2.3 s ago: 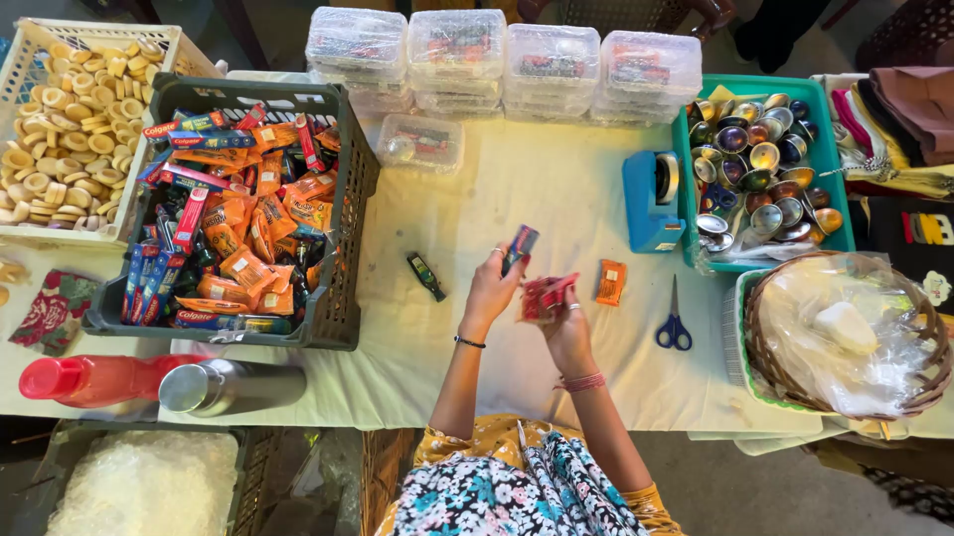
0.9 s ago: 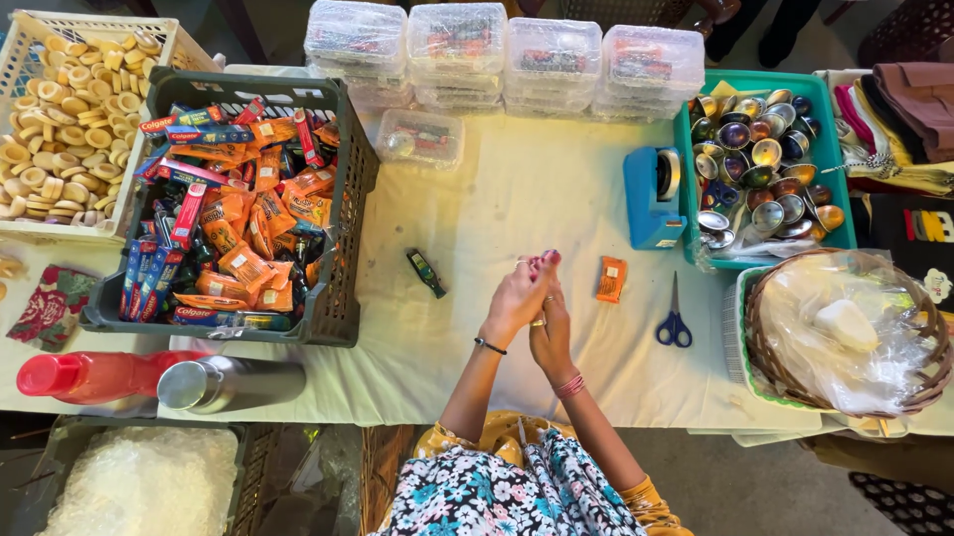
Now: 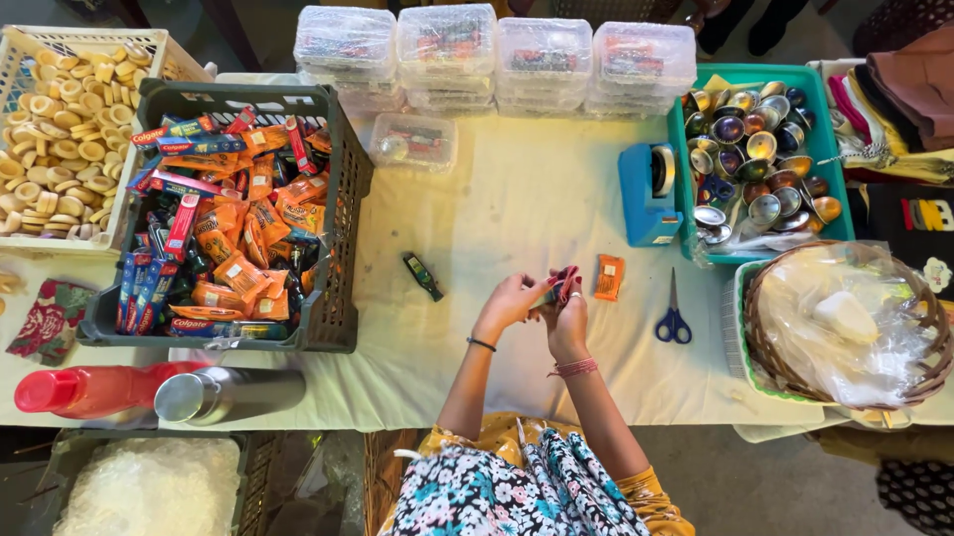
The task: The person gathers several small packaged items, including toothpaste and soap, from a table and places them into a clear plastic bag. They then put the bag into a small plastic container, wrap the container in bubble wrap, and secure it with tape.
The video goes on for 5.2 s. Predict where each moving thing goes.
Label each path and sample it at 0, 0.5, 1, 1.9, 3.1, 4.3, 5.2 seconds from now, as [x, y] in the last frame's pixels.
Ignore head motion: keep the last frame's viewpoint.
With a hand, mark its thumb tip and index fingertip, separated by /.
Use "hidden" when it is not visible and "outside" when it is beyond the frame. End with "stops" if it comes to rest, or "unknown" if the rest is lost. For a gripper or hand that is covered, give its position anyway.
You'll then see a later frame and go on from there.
small blue and red toothpaste pack: [552, 289] [558, 295] [545, 291] [520, 281] [537, 291] stops
red patterned sachet packet: [563, 287] [569, 295] [539, 286] [530, 291] [571, 318] [505, 240] [509, 272]
small dark green bottle: [423, 275] [423, 275] [423, 275] [423, 275] [423, 275] [476, 237] [497, 245]
left hand: [550, 282]/[535, 293] [555, 273]/[538, 275] [530, 255]/[541, 260] [508, 250]/[517, 249] [502, 273]/[497, 265] [488, 221]/[485, 228] [493, 240]/[504, 251]
right hand: [575, 280]/[552, 274] [577, 292]/[556, 283] [543, 292]/[533, 287] [539, 292]/[530, 281] [584, 301]/[561, 305] [521, 247]/[512, 225] [522, 262]/[510, 264]

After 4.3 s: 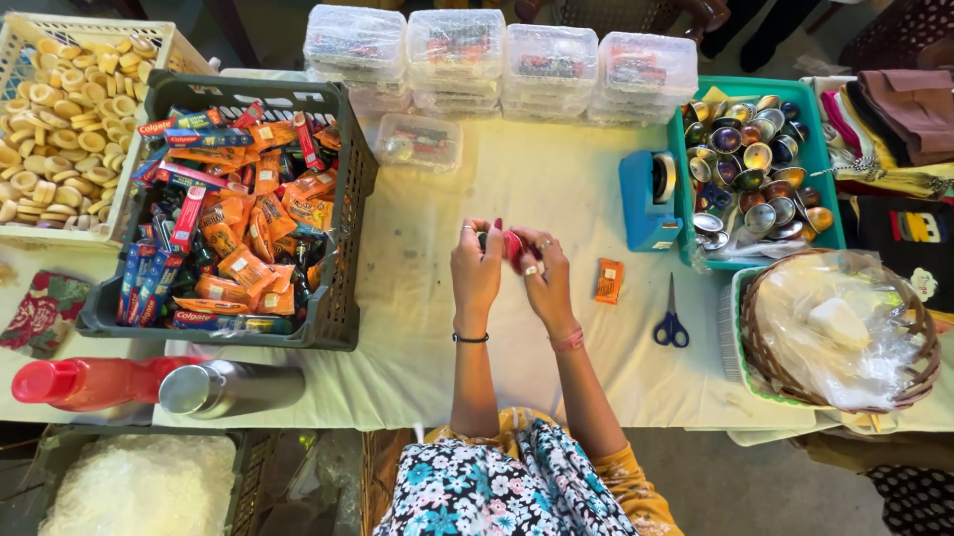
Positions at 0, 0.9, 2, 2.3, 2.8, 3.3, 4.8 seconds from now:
red patterned sachet packet: [511, 246] [512, 278] [539, 302] [532, 267] [513, 260] [516, 259] [530, 264]
small dark green bottle: [484, 241] [502, 251] [527, 262] [516, 253] [512, 242] [532, 249] [511, 281]
left hand: [494, 226]/[491, 234] [497, 247]/[507, 258] [516, 250]/[533, 250] [516, 252]/[519, 253] [501, 240]/[525, 239] [495, 238]/[520, 242] [511, 253]/[519, 269]
right hand: [527, 252]/[518, 231] [526, 268]/[514, 271] [542, 265]/[525, 288] [531, 272]/[524, 260] [514, 272]/[522, 238] [529, 279]/[520, 247] [544, 271]/[541, 254]

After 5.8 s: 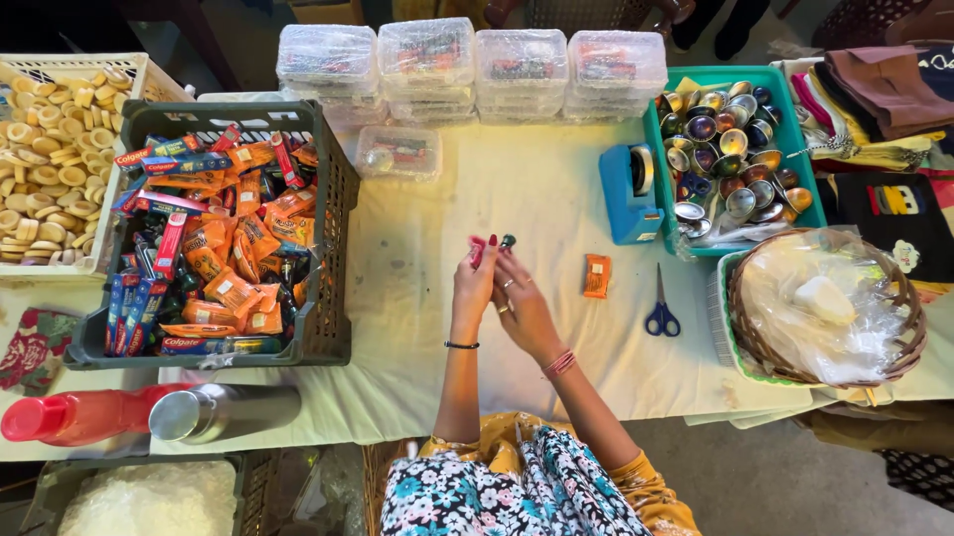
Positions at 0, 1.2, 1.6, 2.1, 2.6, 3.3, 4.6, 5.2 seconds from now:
red patterned sachet packet: [477, 252] [478, 255] [487, 241] [483, 260] [486, 265] [484, 265] [514, 252] [504, 273]
small dark green bottle: [504, 250] [497, 246] [482, 269] [490, 242] [493, 239] [488, 240] [502, 241] [495, 244]
left hand: [491, 244]/[499, 258] [447, 238]/[492, 231] [437, 234]/[497, 227] [442, 238]/[489, 221] [450, 240]/[488, 222] [447, 246]/[488, 230] [486, 242]/[510, 226] [474, 242]/[498, 223]
right hand: [497, 289]/[488, 260] [479, 296]/[485, 259] [488, 281]/[502, 237] [483, 299]/[496, 262] [486, 298]/[496, 257] [490, 289]/[485, 262] [511, 263]/[513, 241] [512, 279]/[509, 253]

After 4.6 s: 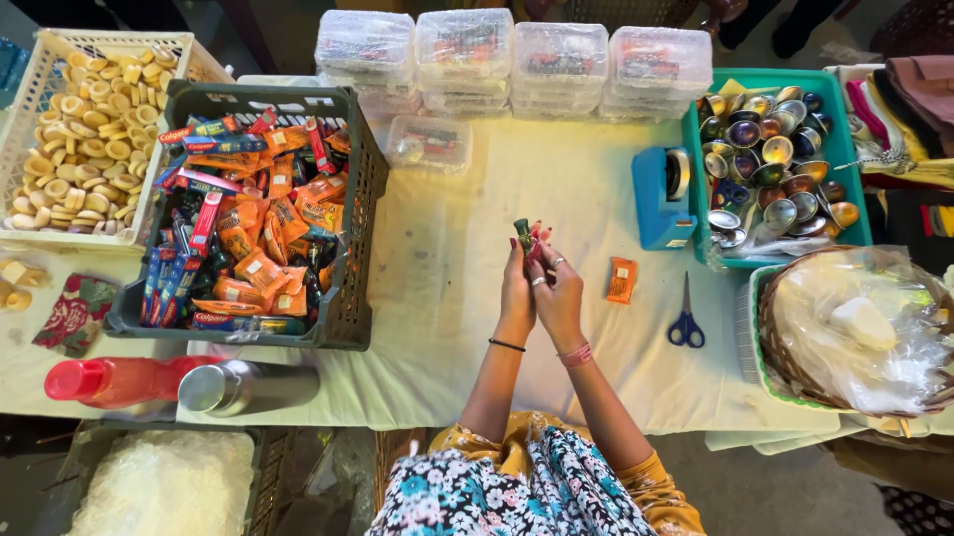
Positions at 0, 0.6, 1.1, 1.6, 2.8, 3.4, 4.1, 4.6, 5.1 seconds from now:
red patterned sachet packet: [535, 253] [524, 274] [526, 274] [528, 296] [562, 273] [539, 294] [582, 275] [575, 270] [585, 267]
small dark green bottle: [525, 241] [517, 244] [517, 248] [515, 252] [518, 273] [518, 291] [552, 289] [567, 283] [570, 284]
left hand: [508, 241]/[533, 227] [496, 240]/[522, 223] [504, 242]/[528, 229] [501, 235]/[529, 222] [514, 249]/[533, 261] [526, 276]/[523, 293] [543, 294]/[536, 301] [557, 289]/[552, 302] [571, 315]/[548, 305]
right hand: [532, 264]/[536, 243] [532, 280]/[530, 254] [534, 274]/[531, 259] [531, 283]/[529, 271] [581, 272]/[576, 262] [545, 287]/[541, 276] [602, 275]/[590, 273] [596, 280]/[584, 281] [596, 264]/[575, 260]

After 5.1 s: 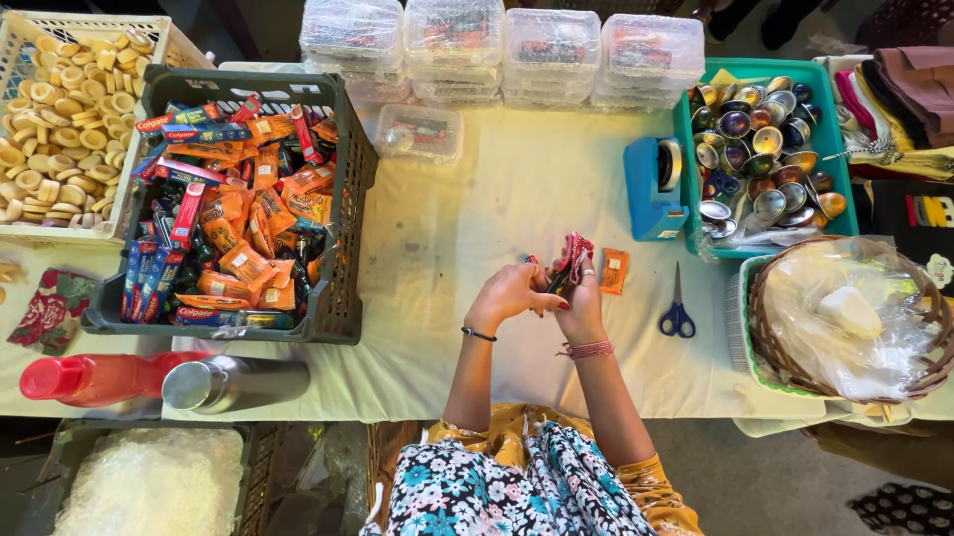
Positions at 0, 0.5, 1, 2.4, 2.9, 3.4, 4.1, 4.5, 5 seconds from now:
red patterned sachet packet: [577, 258] [540, 267] [541, 271] [583, 305] [585, 308] [577, 305] [566, 314] [590, 318] [601, 319]
small dark green bottle: [562, 275] [547, 246] [529, 262] [501, 269] [513, 274] [516, 277] [529, 285] stops
orange soap packet: [613, 271] [613, 271] [613, 271] [613, 271] [613, 271] [613, 271] [613, 271] [613, 271] [559, 271]
left hand: [563, 307]/[540, 297] [553, 291]/[516, 226] [527, 261]/[543, 248] [518, 270]/[512, 261] [507, 280]/[494, 274] [507, 292]/[495, 279] [514, 333]/[507, 315] [514, 333]/[510, 318] [515, 337]/[512, 325]
right hand: [587, 255]/[566, 251] [554, 274]/[534, 258] [550, 270]/[534, 271] [604, 297]/[588, 307] [612, 304]/[584, 304] [594, 301]/[581, 299] [568, 318]/[568, 305] [621, 316]/[638, 312] [525, 309]/[549, 271]

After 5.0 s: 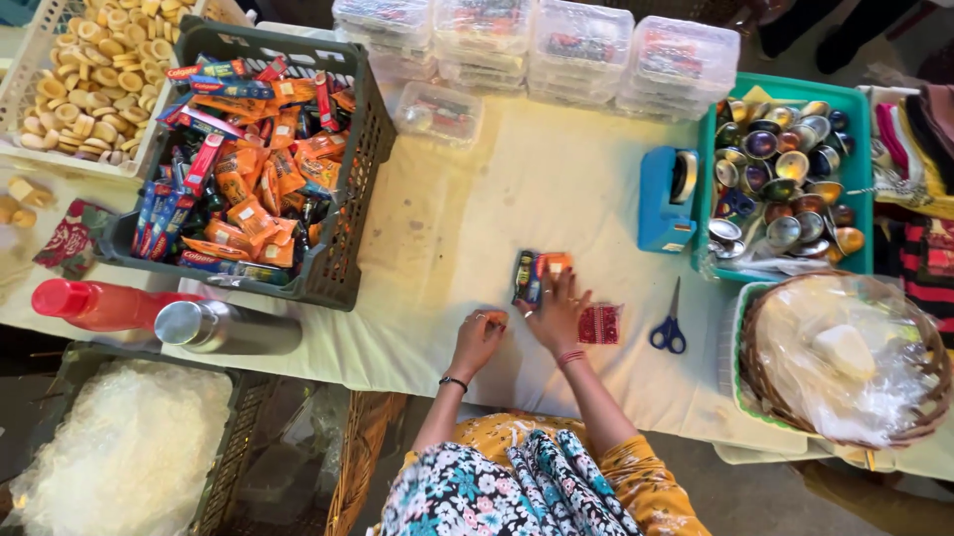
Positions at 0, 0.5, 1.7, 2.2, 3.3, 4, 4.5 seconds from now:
small blue and red toothpaste pack: [535, 278] [509, 272] stops
small dark green bottle: [523, 277] [495, 268] [480, 267] [482, 255] stops
orange soap packet: [556, 270] [532, 264] [525, 270] stops
clear plastic bag: hidden hidden hidden hidden [865, 344] [936, 340] [633, 226]
left hand: [503, 328]/[502, 316] [498, 328]/[499, 321] [491, 309]/[469, 271] [489, 316]/[480, 285] [472, 299]/[481, 298] [472, 299]/[481, 297] [537, 226]/[551, 225]
right hand: [517, 303]/[547, 269] [501, 292]/[525, 262] [493, 315]/[513, 278] [503, 300]/[530, 265] [841, 313]/[866, 308] [936, 326]/[932, 326] [656, 232]/[654, 233]

